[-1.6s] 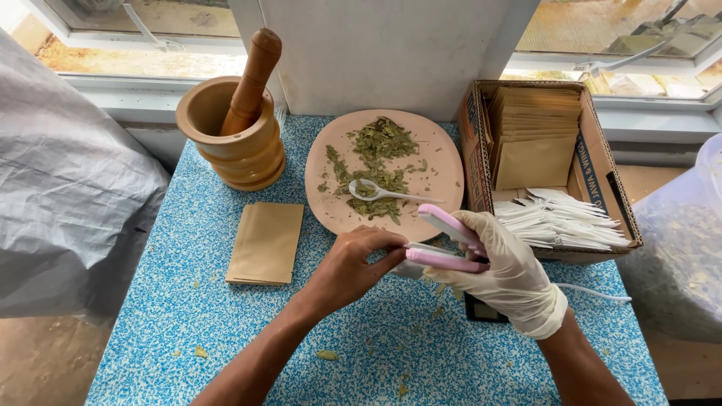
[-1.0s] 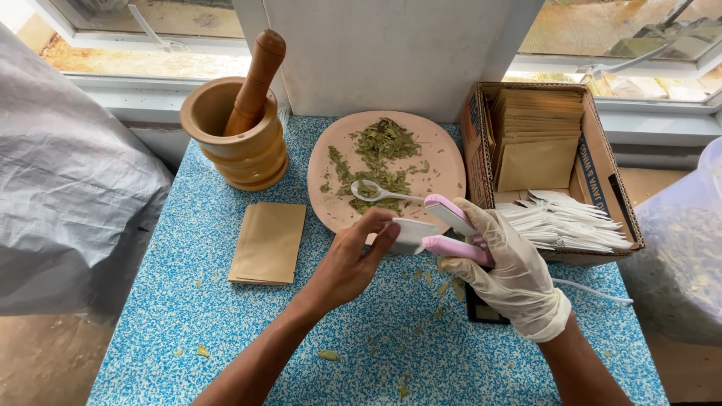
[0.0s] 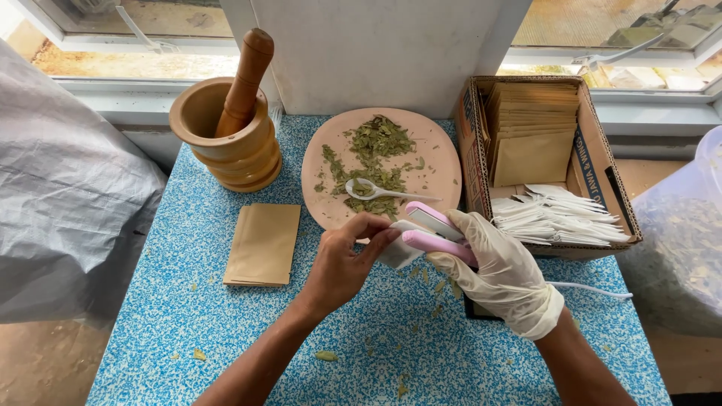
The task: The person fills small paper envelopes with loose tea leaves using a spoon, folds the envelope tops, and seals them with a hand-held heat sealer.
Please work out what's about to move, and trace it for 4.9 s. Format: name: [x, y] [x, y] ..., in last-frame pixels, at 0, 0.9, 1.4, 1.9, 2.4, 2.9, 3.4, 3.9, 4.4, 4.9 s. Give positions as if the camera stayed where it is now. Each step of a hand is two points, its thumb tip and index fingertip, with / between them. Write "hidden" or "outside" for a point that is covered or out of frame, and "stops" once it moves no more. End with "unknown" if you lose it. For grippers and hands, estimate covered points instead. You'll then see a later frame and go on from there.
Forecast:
white filled tea bag: [399, 246] [403, 254] [405, 253] [406, 255] [407, 257] [411, 253] stops
left hand: [393, 231]/[397, 228] [396, 237]/[398, 233] [403, 241]/[404, 230] [399, 242]/[402, 235] [401, 243]/[404, 236] [406, 245]/[408, 240] [400, 247]/[407, 242] stops
right hand: [426, 254]/[439, 213] [431, 256]/[448, 228] [430, 258]/[443, 227] stops

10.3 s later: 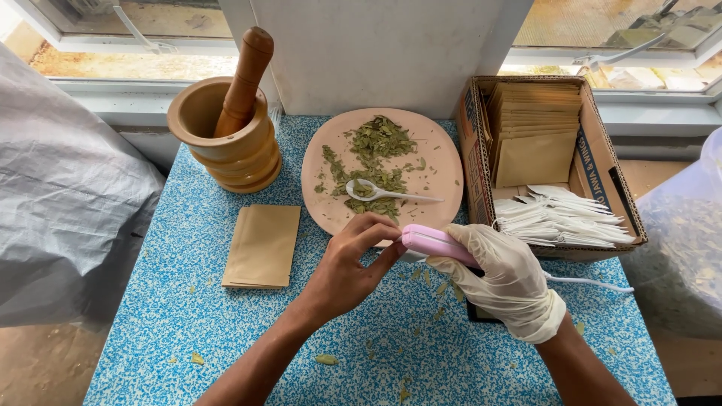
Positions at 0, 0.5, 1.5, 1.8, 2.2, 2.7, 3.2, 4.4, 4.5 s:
pink hand-held heat sealer: [455, 247] [454, 248] [455, 248] [454, 248] [455, 247] [454, 248] [456, 247] [489, 244] [516, 252]
right hand: [434, 255]/[444, 231] [434, 256]/[446, 230] [433, 256]/[452, 231] [435, 255]/[450, 231] [433, 257]/[445, 231] [435, 255]/[445, 231] [437, 257]/[451, 233] [457, 244]/[476, 207] [472, 259]/[488, 203]

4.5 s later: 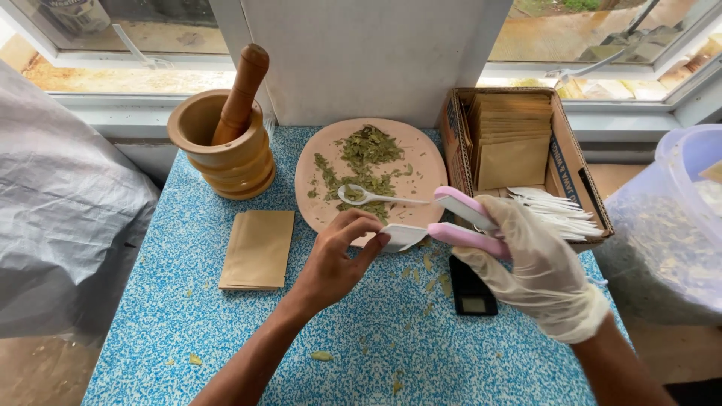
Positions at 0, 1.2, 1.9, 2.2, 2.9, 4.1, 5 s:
pink hand-held heat sealer: [487, 232] [572, 300] [566, 307] stops
white filled tea bag: [403, 237] [402, 239] [401, 237] [399, 233] [325, 208] [303, 193] [329, 190]
brown paper envelope: [258, 249] [258, 249] [258, 249] [258, 249] [258, 249] [267, 251] [340, 248]
left hand: [387, 243]/[388, 233] [384, 246]/[385, 235] [383, 244]/[384, 234] [382, 239]/[383, 231] [311, 212]/[312, 208] [287, 202]/[287, 194] [314, 199]/[312, 200]
right hand: [455, 250]/[467, 198] [549, 309]/[543, 261] [537, 330]/[555, 254] [529, 301]/[543, 253] [342, 244]/[354, 209] [281, 248]/[288, 248] [375, 234]/[365, 229]

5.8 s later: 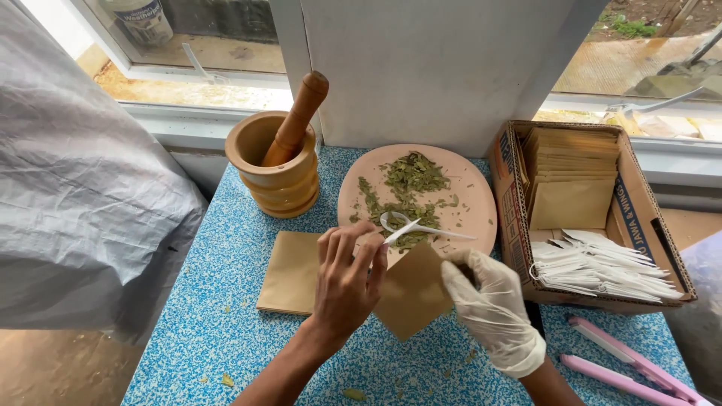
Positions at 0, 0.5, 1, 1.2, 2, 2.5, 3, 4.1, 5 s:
white filled tea bag: [399, 233] [414, 243] [415, 260] [406, 278] [369, 235] [393, 275] [394, 270] [393, 268] [396, 238]
brown paper envelope: [412, 290] [409, 301] [412, 307] [420, 332] [431, 287] [418, 277] [413, 280] [413, 284] [418, 285]
left hand: [384, 246]/[381, 243] [399, 253]/[397, 242] [408, 272]/[405, 228] [410, 291]/[407, 274] [376, 246]/[372, 248] [423, 275]/[407, 267] [422, 274]/[410, 267] [417, 271]/[409, 263] [414, 265]/[404, 254]
right hand: [446, 267]/[439, 272] [435, 273]/[425, 264] [436, 277]/[431, 274] [430, 290]/[425, 290] [453, 263]/[451, 253] [436, 287]/[429, 261] [424, 284]/[421, 258] [424, 283]/[416, 260] [437, 271]/[434, 270]

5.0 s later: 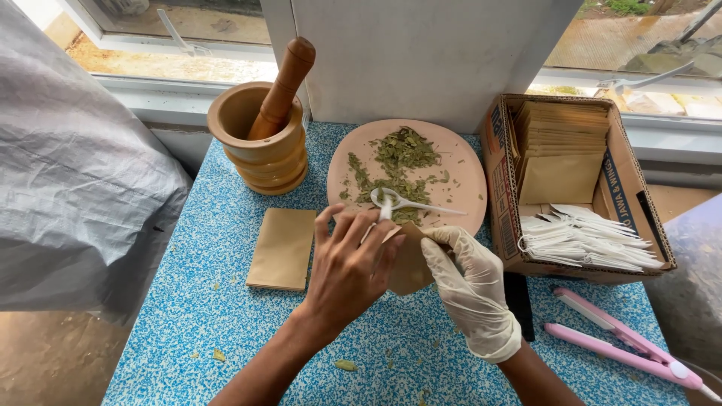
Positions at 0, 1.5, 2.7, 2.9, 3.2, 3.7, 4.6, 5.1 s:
white filled tea bag: [385, 212] [384, 225] [384, 245] [383, 251] [378, 262] [403, 276] [381, 178] [422, 218]
brown paper envelope: [407, 259] [403, 268] [406, 274] [402, 276] [394, 281] [417, 289] [420, 252] [415, 260]
left hand: [403, 238]/[393, 228] [393, 236]/[389, 229] [395, 253]/[395, 257] [391, 261]/[395, 268] [384, 273]/[386, 280] [413, 299]/[412, 291] [433, 277]/[397, 192] [444, 301]/[419, 224]
right hand: [425, 244]/[423, 244] [423, 247]/[421, 250] [404, 253]/[406, 253] [402, 263]/[406, 264] [397, 275]/[400, 273] [424, 291]/[413, 288] [452, 240]/[454, 250] [431, 257]/[419, 237]

